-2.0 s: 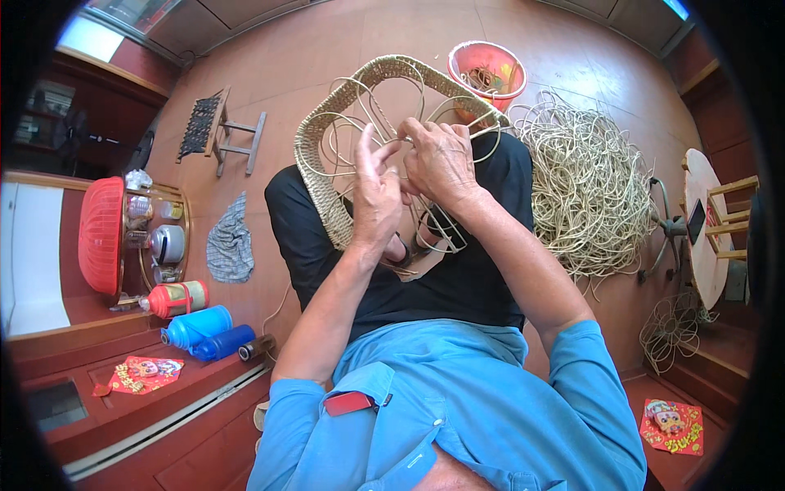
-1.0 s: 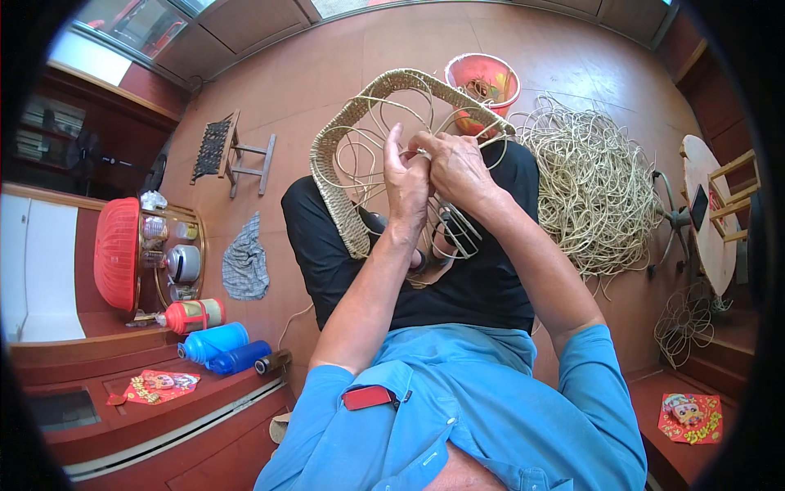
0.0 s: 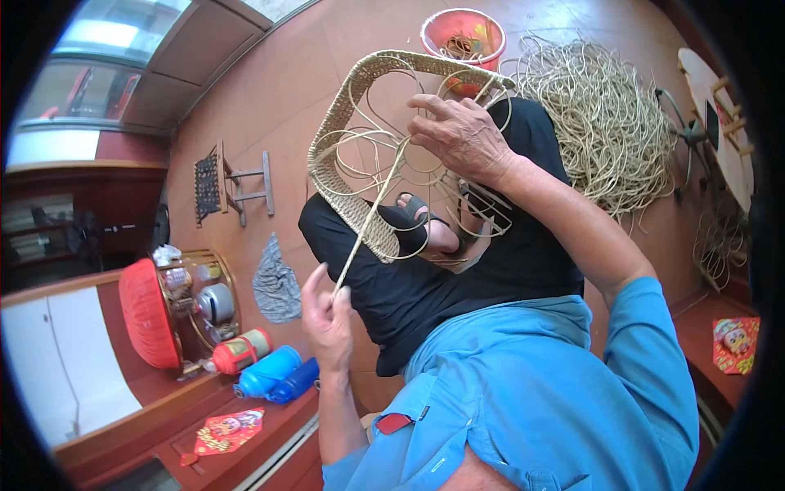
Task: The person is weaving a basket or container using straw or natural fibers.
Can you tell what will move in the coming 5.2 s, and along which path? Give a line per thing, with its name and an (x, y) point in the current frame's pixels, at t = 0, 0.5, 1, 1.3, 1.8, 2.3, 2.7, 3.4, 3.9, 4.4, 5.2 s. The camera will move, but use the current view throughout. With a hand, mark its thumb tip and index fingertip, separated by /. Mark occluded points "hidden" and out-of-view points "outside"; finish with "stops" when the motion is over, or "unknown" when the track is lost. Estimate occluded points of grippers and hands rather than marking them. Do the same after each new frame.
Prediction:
long straw weaving strand: (370, 217) (308, 260) (361, 275) (344, 135) (352, 137) (391, 142) (377, 211) (307, 253) (397, 150) (392, 102) (401, 97)
left hand: (344, 292)/(323, 268) (227, 390)/(221, 387) (290, 269)/(265, 239) (415, 188)/(377, 147) (433, 169)/(386, 133) (412, 165)/(399, 145) (356, 270)/(325, 244) (232, 388)/(222, 381) (404, 150)/(397, 136) (376, 72)/(362, 73) (381, 54)/(373, 57)
right hand: (418, 140)/(418, 126) (415, 138)/(412, 127) (412, 134)/(410, 129) (426, 140)/(414, 131) (432, 139)/(418, 130) (438, 142)/(420, 131) (416, 143)/(420, 128) (407, 145)/(415, 139) (413, 146)/(419, 139) (421, 148)/(426, 124) (459, 89)/(462, 78)

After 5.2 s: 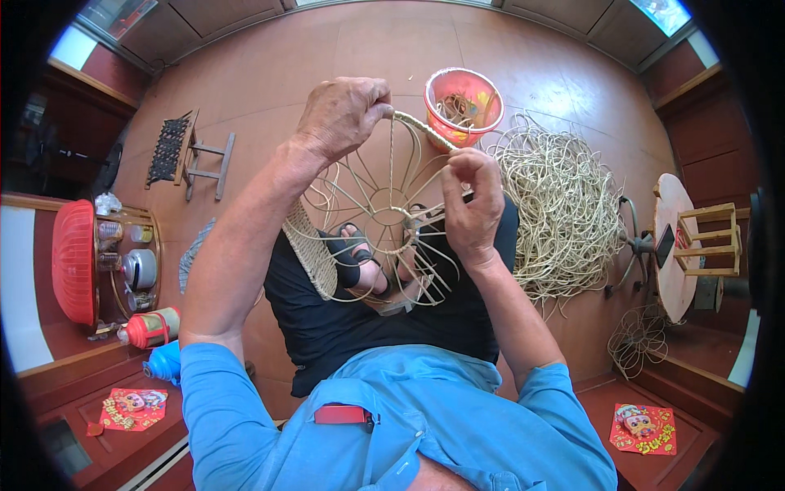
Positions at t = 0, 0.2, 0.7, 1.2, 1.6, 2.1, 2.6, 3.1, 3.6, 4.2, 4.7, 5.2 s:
partly woven straw basket on wire frame: (386, 206) (382, 208) (378, 209) (398, 205) (408, 211) (395, 211) (391, 202) (394, 200) (402, 202) (401, 200) (403, 200) (396, 204)
long straw weaving strand: (391, 153) (393, 151) (385, 152) (370, 188) (366, 238) (381, 227) (364, 195) (367, 187) (386, 237) (385, 229) (387, 239) (382, 210)
left hand: (391, 106)/(382, 104) (392, 108)/(384, 107) (385, 118)/(375, 114) (354, 184)/(355, 173) (349, 233)/(345, 223) (364, 200)/(357, 205) (343, 159)/(335, 151) (355, 249)/(377, 223) (353, 245)/(376, 229) (360, 252)/(381, 221) (360, 247)/(382, 224) (358, 228)/(382, 191)
right hand: (447, 169)/(454, 162) (455, 143)/(457, 132) (418, 132)/(421, 119) (384, 196)/(402, 184) (380, 244)/(397, 236) (393, 247)/(398, 229) (399, 246)/(397, 233) (395, 245)/(399, 233) (395, 250)/(400, 241) (397, 250)/(401, 239) (395, 248)/(401, 239) (401, 250)/(407, 238)

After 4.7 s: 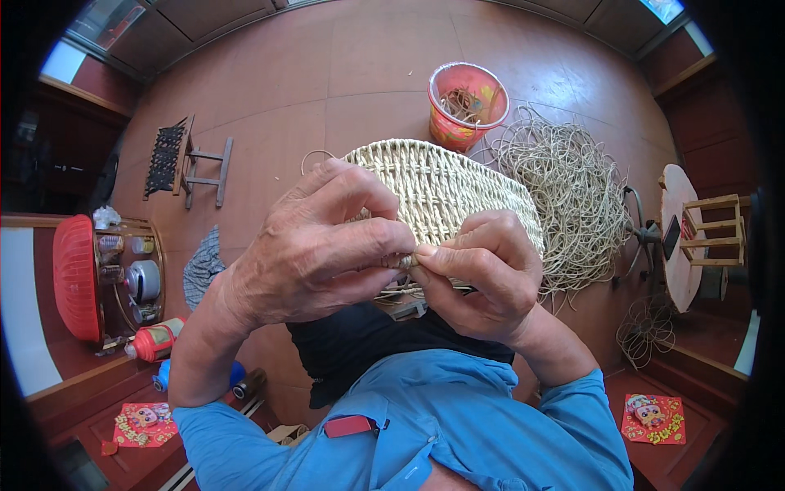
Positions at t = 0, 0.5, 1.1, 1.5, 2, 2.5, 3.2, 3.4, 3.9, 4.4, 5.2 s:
partly woven straw basket on wire frame: (427, 214) (419, 218) (422, 216) (414, 214) (366, 224) (367, 220) (363, 211) (370, 215) (383, 213) (387, 212) (385, 203)
long straw weaving strand: (411, 255) (405, 224) (410, 257) (405, 242) (347, 153) (347, 141) (401, 158) (398, 160) (399, 158) (394, 171) (384, 174)
left hand: (381, 263)/(408, 242) (381, 247)/(406, 206) (396, 242)/(398, 232) (395, 219)/(444, 179) (393, 231)/(393, 195) (395, 152)/(402, 132) (401, 168)/(409, 163) (399, 178)/(399, 167) (397, 172)/(391, 170) (383, 185)/(383, 181) (382, 226)/(386, 216)
right hand: (419, 263)/(427, 256) (425, 265)/(433, 255) (420, 267)/(430, 259) (421, 246)/(423, 219) (414, 179)/(411, 158) (411, 152)/(412, 134) (406, 152)/(409, 135) (400, 145)/(410, 134) (401, 130)/(405, 122) (395, 127)/(405, 125) (389, 275)/(397, 226)

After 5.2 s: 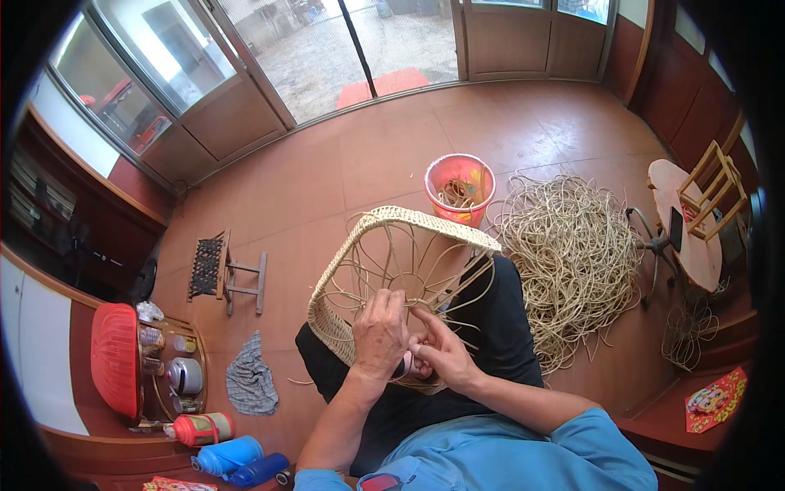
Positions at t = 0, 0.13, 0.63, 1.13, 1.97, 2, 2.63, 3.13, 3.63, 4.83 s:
long straw weaving strand: (392, 264) (392, 263) (398, 292) (409, 323) (475, 368) (483, 374) (430, 354) (294, 413) hidden (423, 328)
left hand: (398, 306)/(400, 297) (400, 309)/(400, 302) (403, 317)/(399, 306) (389, 319)/(390, 310) (417, 329)/(418, 319) (419, 332)/(421, 322) (437, 403)/(446, 387) outside unknown
right hand: (412, 348)/(414, 307) (407, 337)/(404, 308) (403, 314)/(399, 310) (419, 341)/(418, 355) (482, 409)/(470, 395) (488, 399)/(472, 382) (414, 300)/(406, 285) (406, 295)/(412, 285) (405, 290)/(408, 282) (421, 297)/(410, 282)

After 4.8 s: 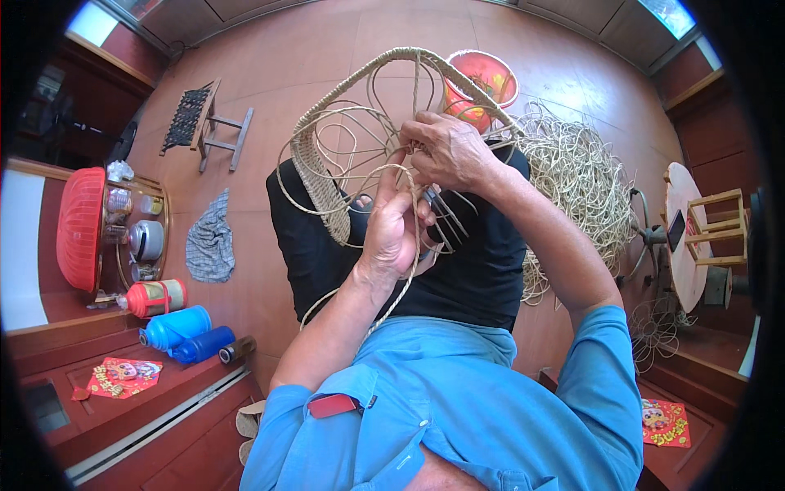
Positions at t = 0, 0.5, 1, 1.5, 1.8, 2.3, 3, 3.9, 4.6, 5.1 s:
long straw weaving strand: (411, 196) (414, 174) (369, 202) (190, 191) (200, 135) (445, 282) (388, 187) (256, 200) (339, 168) (342, 171)
left hand: (413, 184)/(401, 148) (422, 181)/(429, 171) (323, 247)/(334, 258) unknown
right hand: (418, 161)/(410, 142) (415, 152)/(414, 144) (406, 157)/(410, 143) (392, 146)/(408, 132) (396, 143)/(405, 137) (416, 154)/(409, 144) (412, 157)/(413, 145) (395, 142)/(400, 137) (405, 153)/(406, 145) (416, 152)/(408, 130)

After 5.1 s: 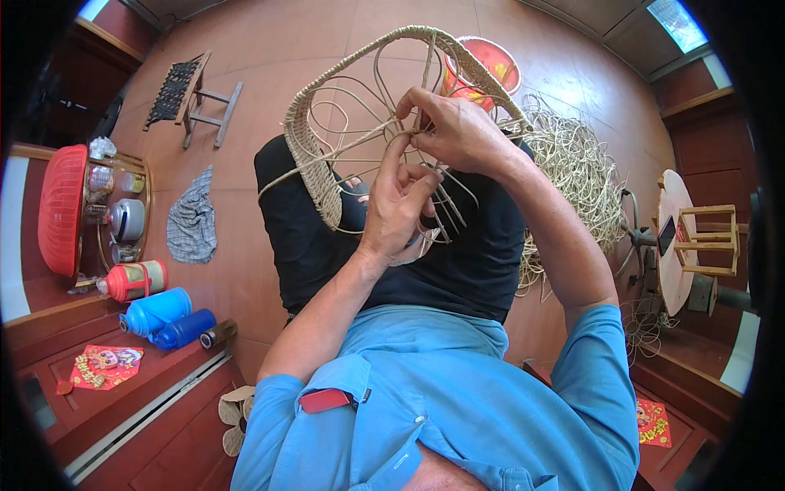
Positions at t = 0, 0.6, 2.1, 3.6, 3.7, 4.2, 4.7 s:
long straw weaving strand: (337, 150) (395, 165) (327, 175) (405, 73) (405, 75) (405, 79) (401, 70)
left hand: (431, 174)/(413, 137) (397, 177)/(395, 209) outside (411, 32)/(396, 25) (414, 30)/(399, 24) (409, 28)/(398, 29) (397, 34)/(390, 34)
right hand: (418, 134)/(411, 112) (413, 142)/(414, 130) (415, 131)/(428, 129) (396, 138)/(414, 123) (397, 138)/(414, 123) (469, 68)/(473, 53) (425, 44)/(422, 33)

